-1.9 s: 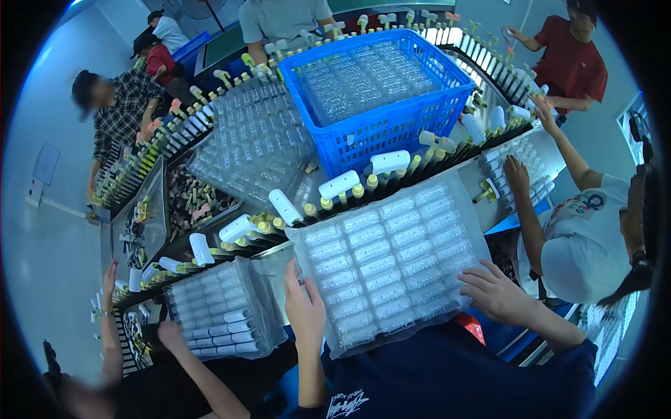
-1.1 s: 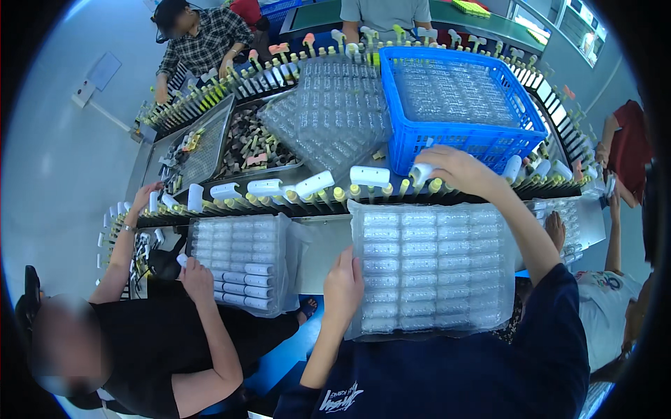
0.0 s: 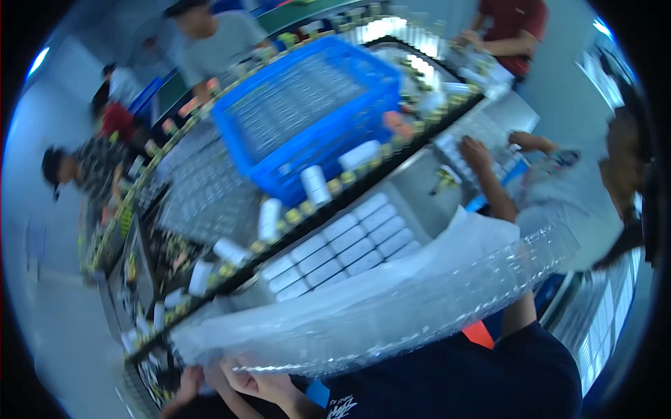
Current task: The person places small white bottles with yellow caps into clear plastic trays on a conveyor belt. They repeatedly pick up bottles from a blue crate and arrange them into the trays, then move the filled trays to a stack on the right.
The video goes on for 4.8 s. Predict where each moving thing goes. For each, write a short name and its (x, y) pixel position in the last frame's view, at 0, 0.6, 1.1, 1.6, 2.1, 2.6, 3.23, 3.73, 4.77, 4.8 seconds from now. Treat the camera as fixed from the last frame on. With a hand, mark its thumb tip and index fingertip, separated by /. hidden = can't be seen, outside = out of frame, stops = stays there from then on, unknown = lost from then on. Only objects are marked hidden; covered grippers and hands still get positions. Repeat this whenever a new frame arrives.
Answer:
clear plastic tray with liner sheet: (388, 309) (568, 349) (602, 342) (553, 349) hidden hidden hidden hidden hidden hidden
white oblong plastic shell: hidden hidden hidden hidden hidden (349, 171) (313, 207) (184, 296) stops
white oblong plastic shell: hidden hidden hidden hidden hidden (318, 230) (265, 219) (235, 247) hidden hidden
left hand: (238, 358)/(226, 348) (413, 375)/(445, 333) unknown

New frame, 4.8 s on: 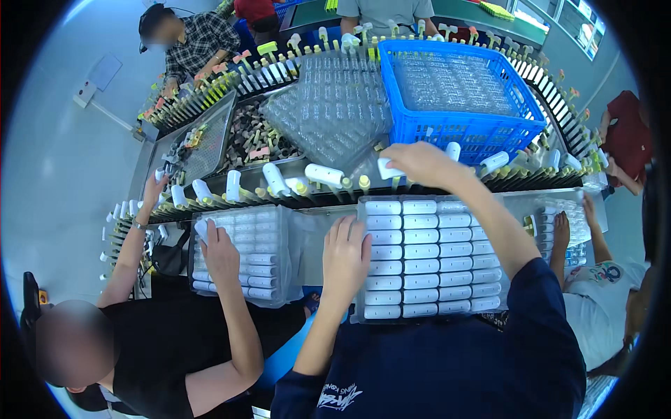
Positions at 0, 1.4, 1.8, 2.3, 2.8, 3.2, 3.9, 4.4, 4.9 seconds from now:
white oblong plastic shell: (391, 168) (290, 173) (290, 173) hidden hidden hidden hidden hidden hidden
white oblong plastic shell: hidden (463, 149) (406, 161) (263, 177) (263, 177) (263, 177) hidden hidden hidden
white oblong plastic shell: hidden (445, 212) (450, 214) (442, 152) (394, 163) (394, 163) (394, 163) hidden hidden
white oblong plastic shell: hidden hidden hidden hidden (386, 221) (469, 180) (434, 165) (367, 166) (367, 166)
white oblong plastic shell: hidden hidden hidden hidden hidden (498, 216) (528, 162) (440, 159) (375, 164)
left hand: (368, 239)/(361, 225) (391, 169)/(399, 151) (362, 195)/(359, 160) (368, 220)/(363, 201) (388, 228)/(389, 211) (470, 192)/(464, 164) (439, 178)/(441, 153) (381, 214)/(381, 198) (382, 245)/(382, 235)
right hand: (391, 166)/(388, 156) (434, 228)/(433, 217) (450, 218)/(449, 203) (437, 153)/(446, 146) (412, 206)/(407, 180) (483, 230)/(481, 216) (506, 175)/(502, 159) (424, 161)/(413, 150) (365, 183)/(361, 156)

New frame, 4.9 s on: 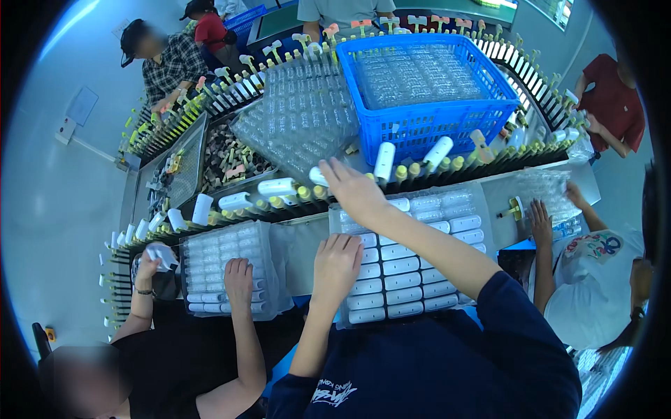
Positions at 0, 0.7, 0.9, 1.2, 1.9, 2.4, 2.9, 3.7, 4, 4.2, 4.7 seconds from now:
white oblong plastic shell: (322, 176) (262, 195) (262, 195) hidden hidden hidden hidden hidden hidden hidden hidden
white oblong plastic shell: (363, 241) (374, 179) (379, 156) (355, 155) (271, 175) hidden hidden hidden hidden hidden hidden
white oblong plastic shell: hidden (391, 236) (390, 235) (389, 237) (405, 170) (314, 160) (262, 186) hidden hidden hidden hidden
white oblong plastic shell: hidden hidden hidden hidden hidden hidden (363, 299) (331, 170) (299, 171) (274, 186) (232, 204)
left hand: (358, 249)/(356, 240) (368, 194)/(361, 176) (378, 162)/(370, 162) (358, 159)/(343, 162) (281, 173)/(264, 173) (251, 207)/(231, 194) (372, 310)/(371, 296) (324, 168)/(318, 172) (308, 179)/(284, 161) (286, 194)/(267, 177) (329, 263)/(325, 248)
right hand: (334, 191)/(325, 164) (398, 261)/(397, 246) (394, 260)/(394, 245) (394, 260)/(391, 246) (416, 170)/(412, 153) (313, 160)/(324, 159) (275, 216)/(264, 185) (441, 269)/(437, 257) (431, 271)/(426, 256) stops

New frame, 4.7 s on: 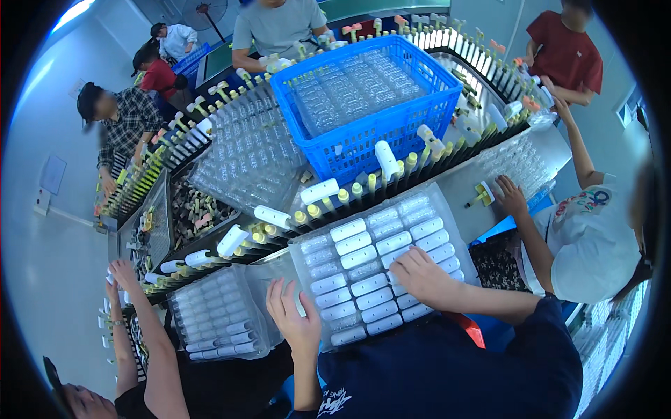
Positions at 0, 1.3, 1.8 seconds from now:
left hand: (301, 295)/(293, 282) (348, 328)/(347, 317) (347, 313)/(349, 299)
right hand: (404, 280)/(394, 267) (295, 237)/(275, 198) (262, 257)/(233, 229)

